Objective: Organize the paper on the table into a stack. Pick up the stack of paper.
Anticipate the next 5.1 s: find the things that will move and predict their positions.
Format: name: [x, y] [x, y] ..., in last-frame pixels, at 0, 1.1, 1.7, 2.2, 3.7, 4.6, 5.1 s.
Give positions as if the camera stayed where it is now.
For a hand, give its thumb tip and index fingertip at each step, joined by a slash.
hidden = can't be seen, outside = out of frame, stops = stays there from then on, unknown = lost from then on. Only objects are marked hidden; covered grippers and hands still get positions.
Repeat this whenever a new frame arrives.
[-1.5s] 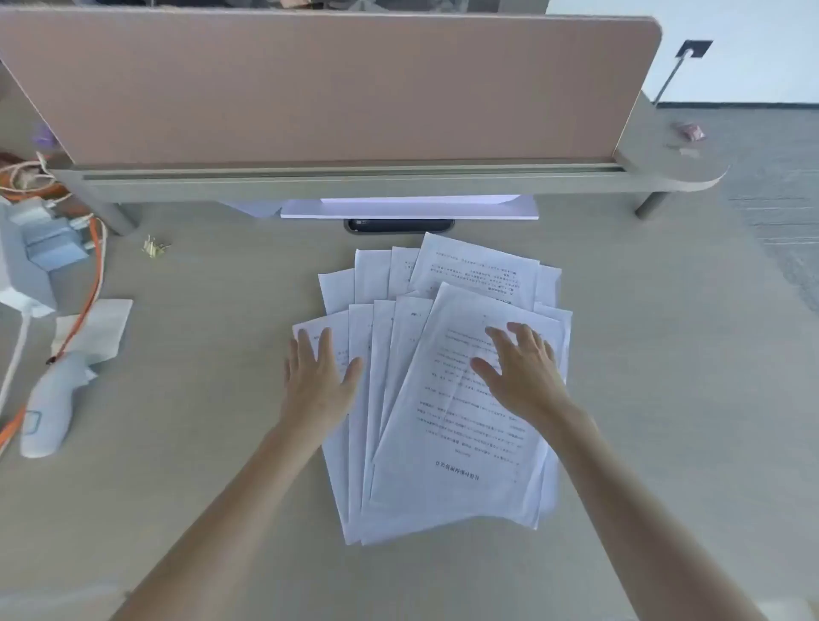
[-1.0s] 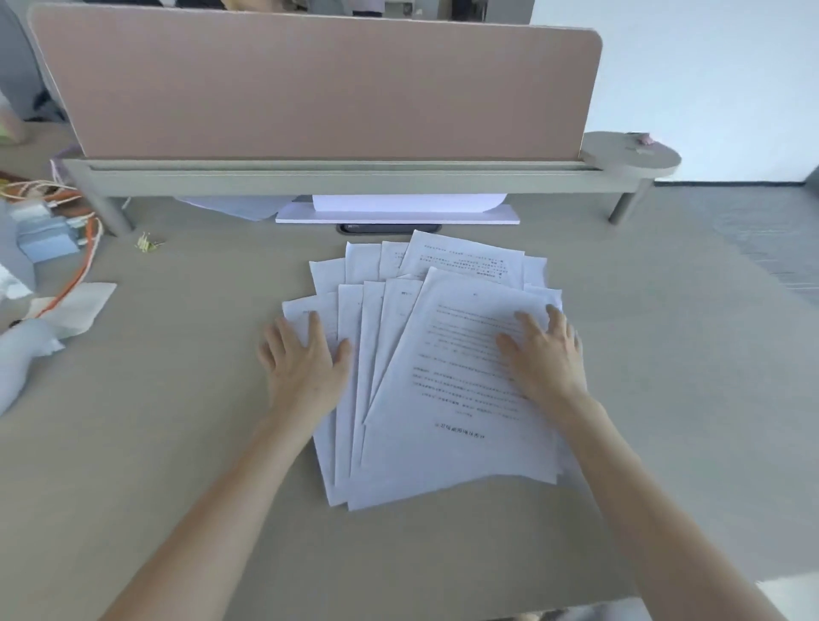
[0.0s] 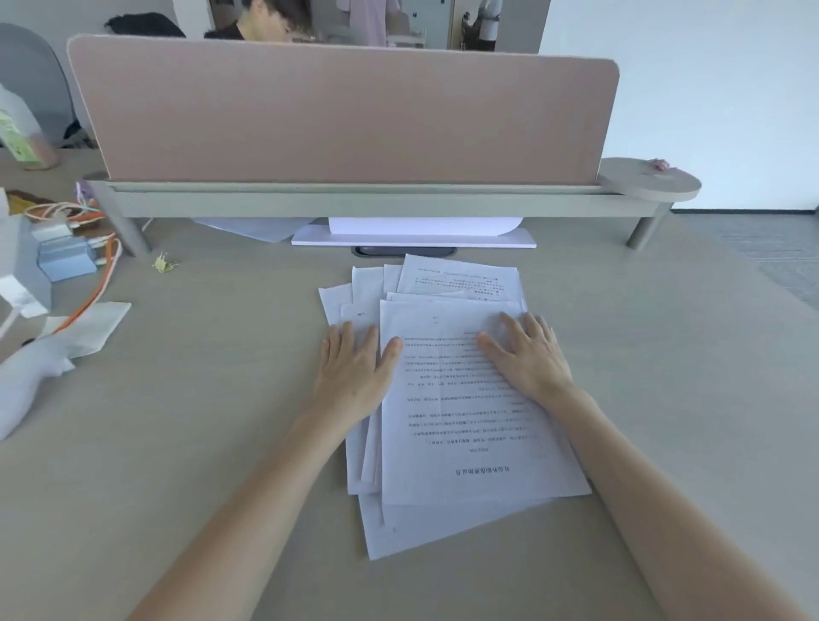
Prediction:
stack of printed white paper: [450, 397] [435, 404] [422, 409] [413, 403] [400, 201] [396, 264] [395, 274]
left hand: [393, 342]/[373, 339] [363, 334]/[331, 307] [354, 333]/[334, 330] [362, 353]/[351, 335] [319, 238]/[320, 214] [340, 246]/[339, 233] [346, 235]/[337, 226]
right hand: [483, 334]/[500, 320] [507, 348]/[502, 331] [473, 346]/[477, 331] [457, 356]/[456, 347] [494, 237]/[494, 211] [483, 172]/[519, 137] [498, 166]/[502, 94]

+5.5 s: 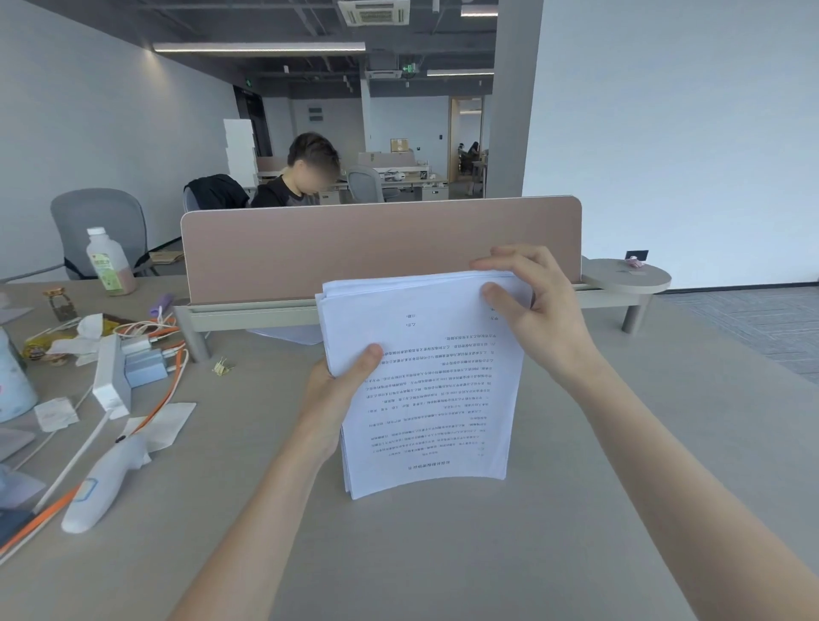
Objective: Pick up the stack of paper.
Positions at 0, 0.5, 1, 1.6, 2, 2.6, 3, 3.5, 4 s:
stack of printed white paper: [425, 379] [427, 379] [429, 356] [432, 362] [431, 365] [441, 362] [463, 371] [560, 408] [799, 533]
left hand: [384, 348]/[382, 346] [393, 379]/[392, 369] [396, 394]/[389, 380] [411, 394]/[402, 382] [411, 403]/[399, 395] [419, 410]/[419, 406] [442, 396]/[439, 396] [524, 409]/[513, 415] [736, 519]/[738, 524]
right hand: [488, 289]/[473, 262] [481, 321]/[500, 286] [476, 365]/[485, 336] [482, 363]/[490, 353] [492, 393]/[490, 388] [498, 413]/[502, 400] [516, 399]/[523, 406] [634, 426]/[644, 443] outside

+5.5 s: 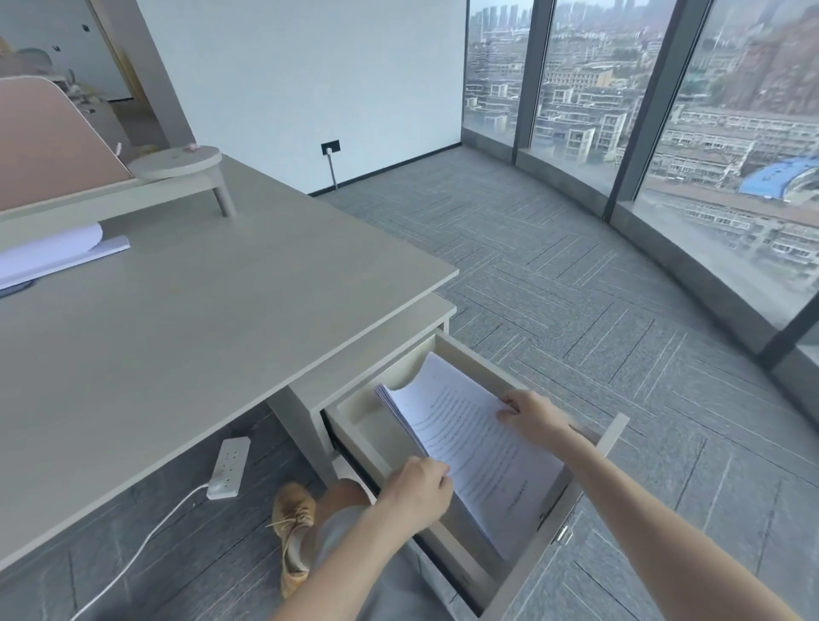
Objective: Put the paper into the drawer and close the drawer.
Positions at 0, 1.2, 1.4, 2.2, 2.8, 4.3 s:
stack of printed white paper: [471, 446] [460, 462] [460, 462] [460, 462] [460, 462] hidden
light wooden drawer: [467, 467] [467, 467] [467, 467] [435, 446] [416, 414] [404, 374]
left hand: [440, 474]/[429, 493] [399, 344]/[396, 338] [379, 330]/[378, 297] [370, 338]/[379, 295] [367, 336]/[378, 293] [363, 337]/[377, 291]
right hand: [504, 415]/[506, 422] [582, 454]/[585, 422] [597, 494]/[611, 456] [516, 466]/[552, 417] [450, 416]/[490, 377] [392, 367]/[431, 339]

